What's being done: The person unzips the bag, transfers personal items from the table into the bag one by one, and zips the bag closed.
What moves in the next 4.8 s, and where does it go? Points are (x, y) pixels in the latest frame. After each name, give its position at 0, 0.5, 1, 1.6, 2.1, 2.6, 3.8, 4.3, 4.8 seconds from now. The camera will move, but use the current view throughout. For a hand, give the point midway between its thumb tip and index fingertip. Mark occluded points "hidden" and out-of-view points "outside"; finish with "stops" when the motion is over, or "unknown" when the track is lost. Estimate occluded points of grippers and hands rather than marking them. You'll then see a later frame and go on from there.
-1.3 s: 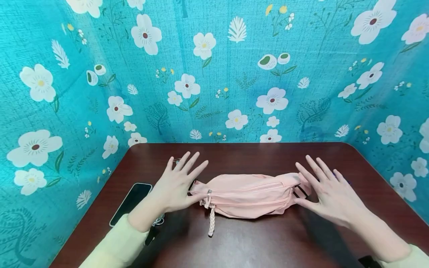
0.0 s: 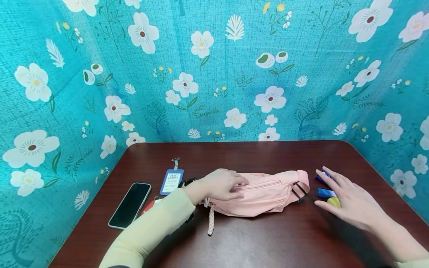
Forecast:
pink waist bag: (249, 194) (249, 195) (243, 194) (240, 194) (242, 191) (242, 190) (227, 187) stops
left hand: (250, 190) (247, 190) (243, 188) (239, 188) (242, 181) (240, 188) (232, 200) (230, 210) (231, 211)
right hand: (320, 187) (319, 182) (301, 173) (292, 172) (293, 174) (296, 175) (258, 196) (253, 194) (245, 199)

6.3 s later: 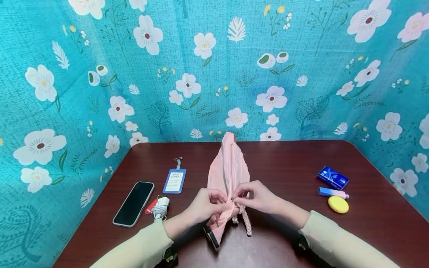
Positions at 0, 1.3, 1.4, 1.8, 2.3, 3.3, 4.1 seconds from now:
left hand: (233, 206) (231, 207) (230, 206) (229, 207) (229, 212) (229, 198) (231, 186)
right hand: (239, 202) (239, 179) (238, 176) (235, 164) (235, 151) (233, 146) (237, 148)

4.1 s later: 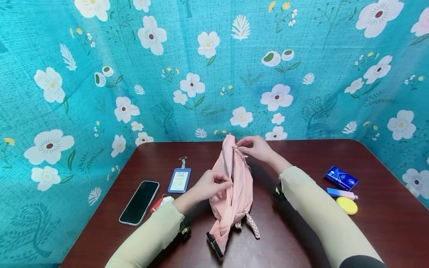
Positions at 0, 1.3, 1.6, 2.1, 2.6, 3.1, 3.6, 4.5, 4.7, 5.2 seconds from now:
left hand: (235, 186) (232, 187) (232, 188) (234, 179) (220, 178) (224, 182) (227, 182) stops
right hand: (242, 148) (240, 179) (240, 178) (242, 178) (260, 178) (260, 178) (258, 176) (296, 176) (307, 173) (322, 169)

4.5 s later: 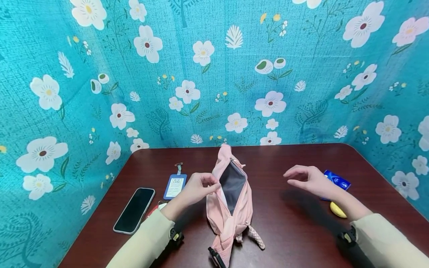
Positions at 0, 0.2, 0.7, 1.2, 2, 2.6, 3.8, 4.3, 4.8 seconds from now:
dark blue rectangular pack: (337, 180) (337, 180) (337, 180) (337, 180) (334, 183) (331, 178) (288, 160) (265, 162) (245, 172)
right hand: (290, 180) (300, 176) (315, 173) (331, 177) (337, 182) (334, 177) (292, 160) (269, 163) (248, 173)

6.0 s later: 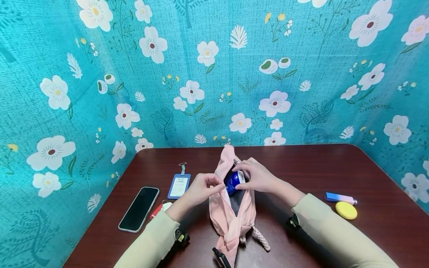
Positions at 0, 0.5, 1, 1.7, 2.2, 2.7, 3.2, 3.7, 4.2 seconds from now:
right hand: (238, 179) (240, 180) (243, 177) (279, 178) (305, 182) (326, 189) (341, 206) (347, 212) (345, 213)

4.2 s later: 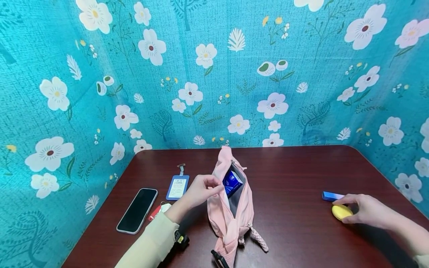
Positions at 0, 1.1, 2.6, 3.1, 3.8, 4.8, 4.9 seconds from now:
round yellow case: (343, 213) (322, 198) (274, 180) (260, 175) (246, 177) (236, 187) (235, 188)
right hand: (342, 214) (322, 200) (275, 182) (261, 178) (247, 179) (238, 189) (237, 191)

